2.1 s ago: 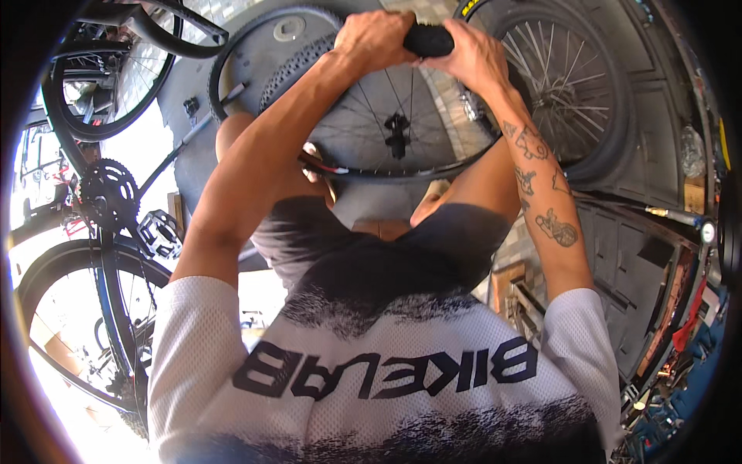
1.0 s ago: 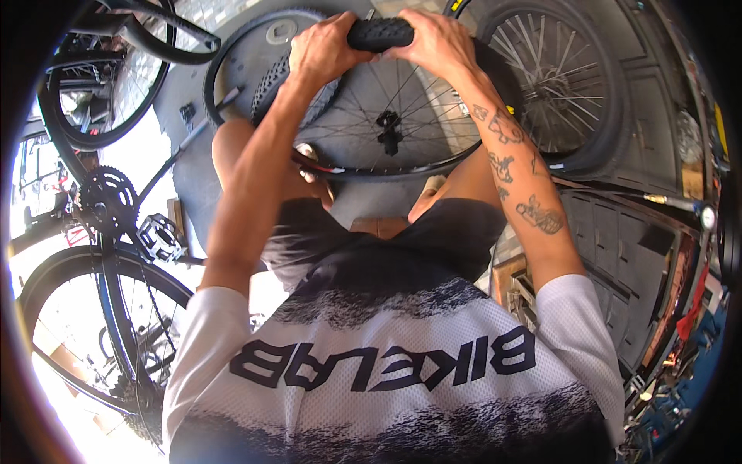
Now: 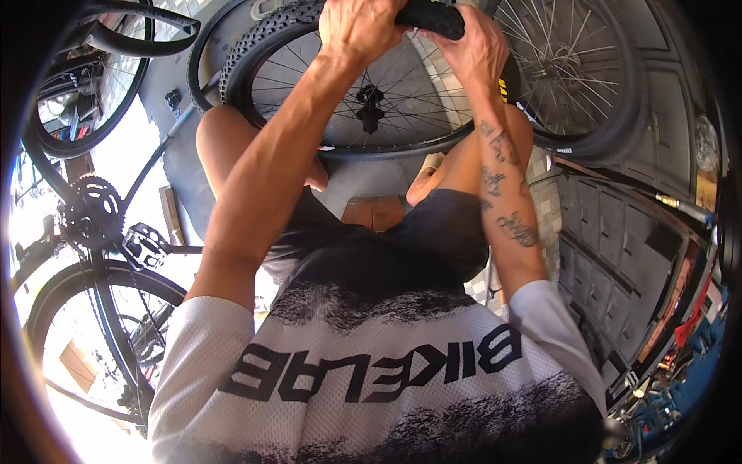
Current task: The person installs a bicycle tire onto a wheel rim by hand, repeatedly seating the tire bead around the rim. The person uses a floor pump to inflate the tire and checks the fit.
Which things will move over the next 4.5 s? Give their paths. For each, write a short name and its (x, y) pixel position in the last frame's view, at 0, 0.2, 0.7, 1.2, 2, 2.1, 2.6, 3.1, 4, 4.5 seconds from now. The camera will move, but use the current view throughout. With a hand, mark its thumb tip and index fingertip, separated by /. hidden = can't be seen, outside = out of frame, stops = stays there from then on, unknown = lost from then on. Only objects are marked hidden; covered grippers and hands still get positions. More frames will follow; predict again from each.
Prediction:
bicycle wheel with black knobby Maxxis tire: (370, 93) (371, 88) (384, 89) (374, 94) (371, 88) (367, 87) (372, 98) (359, 94) (376, 91) (381, 80)
left hand: (401, 23)/(401, 2) (402, 22)/outside (338, 35)/outside (370, 24)/outside (382, 22)/outside (381, 22)/outside (402, 36)/(405, 4) (403, 28)/(389, 0) (391, 24)/outside (298, 35)/outside
right hand: (420, 33)/(453, 9) (420, 33)/(453, 5) (431, 26)/outside (416, 32)/outside (404, 23)/outside (440, 32)/outside (434, 37)/(445, 13) (419, 27)/(441, 1) (446, 41)/(458, 6) (391, 19)/outside

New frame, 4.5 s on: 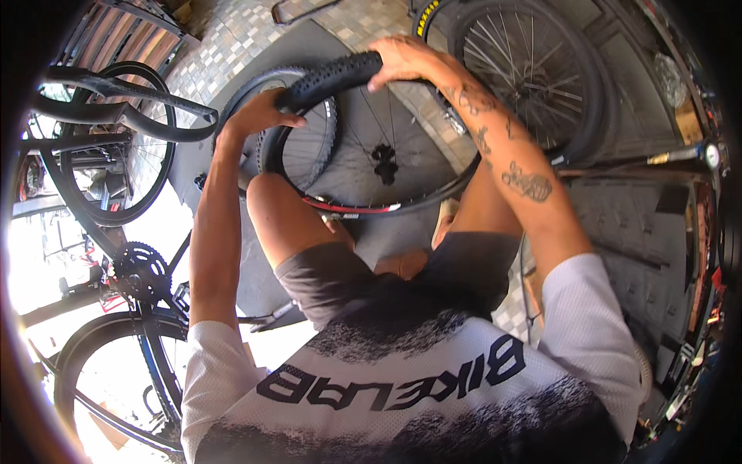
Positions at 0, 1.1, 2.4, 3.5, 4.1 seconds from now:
bicycle wheel with black knobby Maxxis tire: (380, 145) (382, 150) (413, 63) (431, 91) (428, 90)
left hand: (306, 119)/(296, 86) (368, 100)/(358, 59) (335, 179)/(365, 171) (320, 175)/(349, 166) (325, 174)/(355, 166)
right hand: (375, 91)/(374, 60) (380, 97)/(384, 56) outside (660, 56)/(625, 21) (624, 37)/(600, 9)

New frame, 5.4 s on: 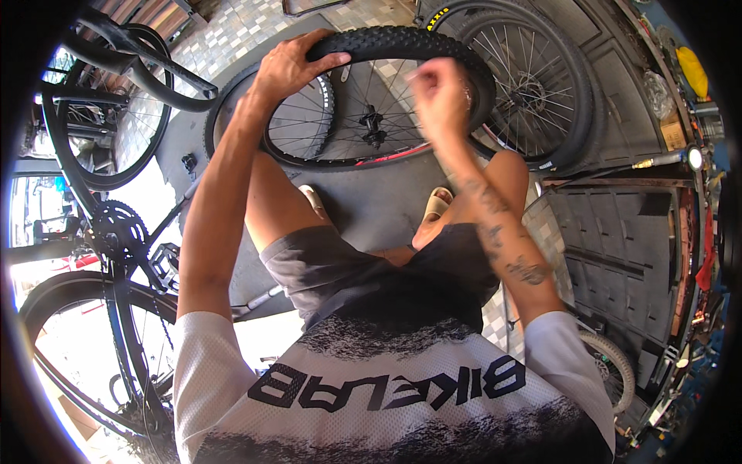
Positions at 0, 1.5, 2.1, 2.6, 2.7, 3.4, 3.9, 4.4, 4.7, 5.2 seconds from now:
bicycle wheel with black knobby Maxxis tire: (373, 107) (356, 122) (350, 119) (353, 127) (348, 131) (356, 127) (357, 129) (353, 128) (354, 131) (347, 148)
left hand: (350, 60)/(331, 32) (381, 80)/(346, 61) (371, 89)/(336, 68) (375, 91)/(342, 72) (381, 88)/(344, 65) (383, 84)/(349, 63) (385, 83)/(349, 64) (374, 91)/(348, 64) (374, 100)/(359, 63) (361, 143)/(357, 116)
right hand: (406, 77)/(416, 71) (349, 109)/(344, 116) (350, 114)/(352, 130) (354, 115)/(354, 126) (354, 110)/(360, 126) (347, 106)/(342, 115) (344, 108)/(340, 119) (393, 81)/(411, 62) (418, 86)/(413, 44) (380, 139)/(380, 120)

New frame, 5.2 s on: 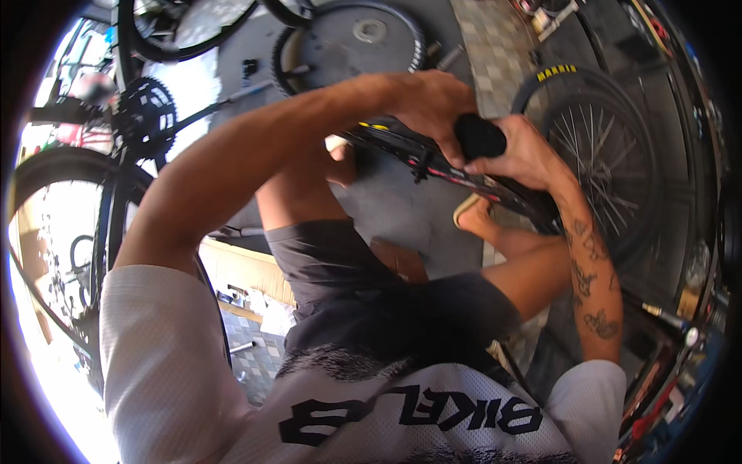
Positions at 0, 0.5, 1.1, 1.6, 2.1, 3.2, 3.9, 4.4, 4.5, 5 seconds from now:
bicycle wheel with black knobby Maxxis tire: (435, 157) (437, 150) (453, 117) (453, 133) (458, 99) (472, 153) (456, 144) (469, 126) (485, 115) (464, 140)
left hand: (453, 163)/(460, 131) (465, 149)/(455, 138) (464, 77)/(467, 36) (465, 127)/(457, 101) (465, 5)/outside (394, 113)/(405, 76) (494, 54)/(474, 49) (488, 34)/(465, 36) (504, 33)/(488, 40) (451, 40)/(423, 64)
right hand: (472, 170)/(479, 149) (473, 150)/(466, 116) (495, 89)/(526, 63) (483, 148)/(507, 129) (484, 29)/(493, 2) (487, 77)/(521, 111) (503, 62)/(506, 69) (497, 43)/(504, 64) (509, 44)/(513, 68) (507, 41)/(518, 74)

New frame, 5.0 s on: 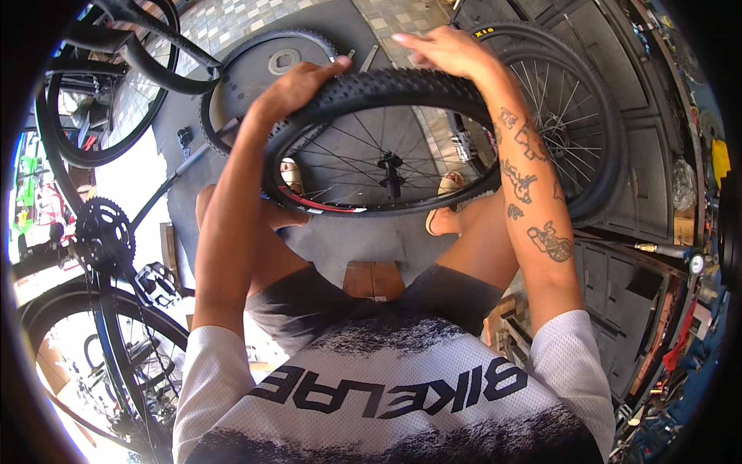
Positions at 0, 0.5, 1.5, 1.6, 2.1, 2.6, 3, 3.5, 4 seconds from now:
bicycle wheel with black knobby Maxxis tire: (386, 153) (385, 159) (396, 164) (394, 165) (382, 169) (389, 173) (389, 160) (404, 142) (556, 177)
left hand: (339, 59)/(326, 90) (362, 57)/(328, 73) (427, 53)/(395, 74) (411, 52)/(377, 67) (394, 74)/(378, 75) (416, 72)/(391, 93) (401, 35)/(374, 43) (325, 177)/(341, 177) (340, 153)/(358, 141)
right hand: (391, 38)/(422, 63) (383, 57)/(418, 69) (440, 56)/(450, 69) (435, 55)/(449, 72) (423, 69)/(433, 80) (427, 76)/(427, 89) (402, 40)/(422, 49) (423, 125)/(454, 69) (651, 293)/(648, 306)

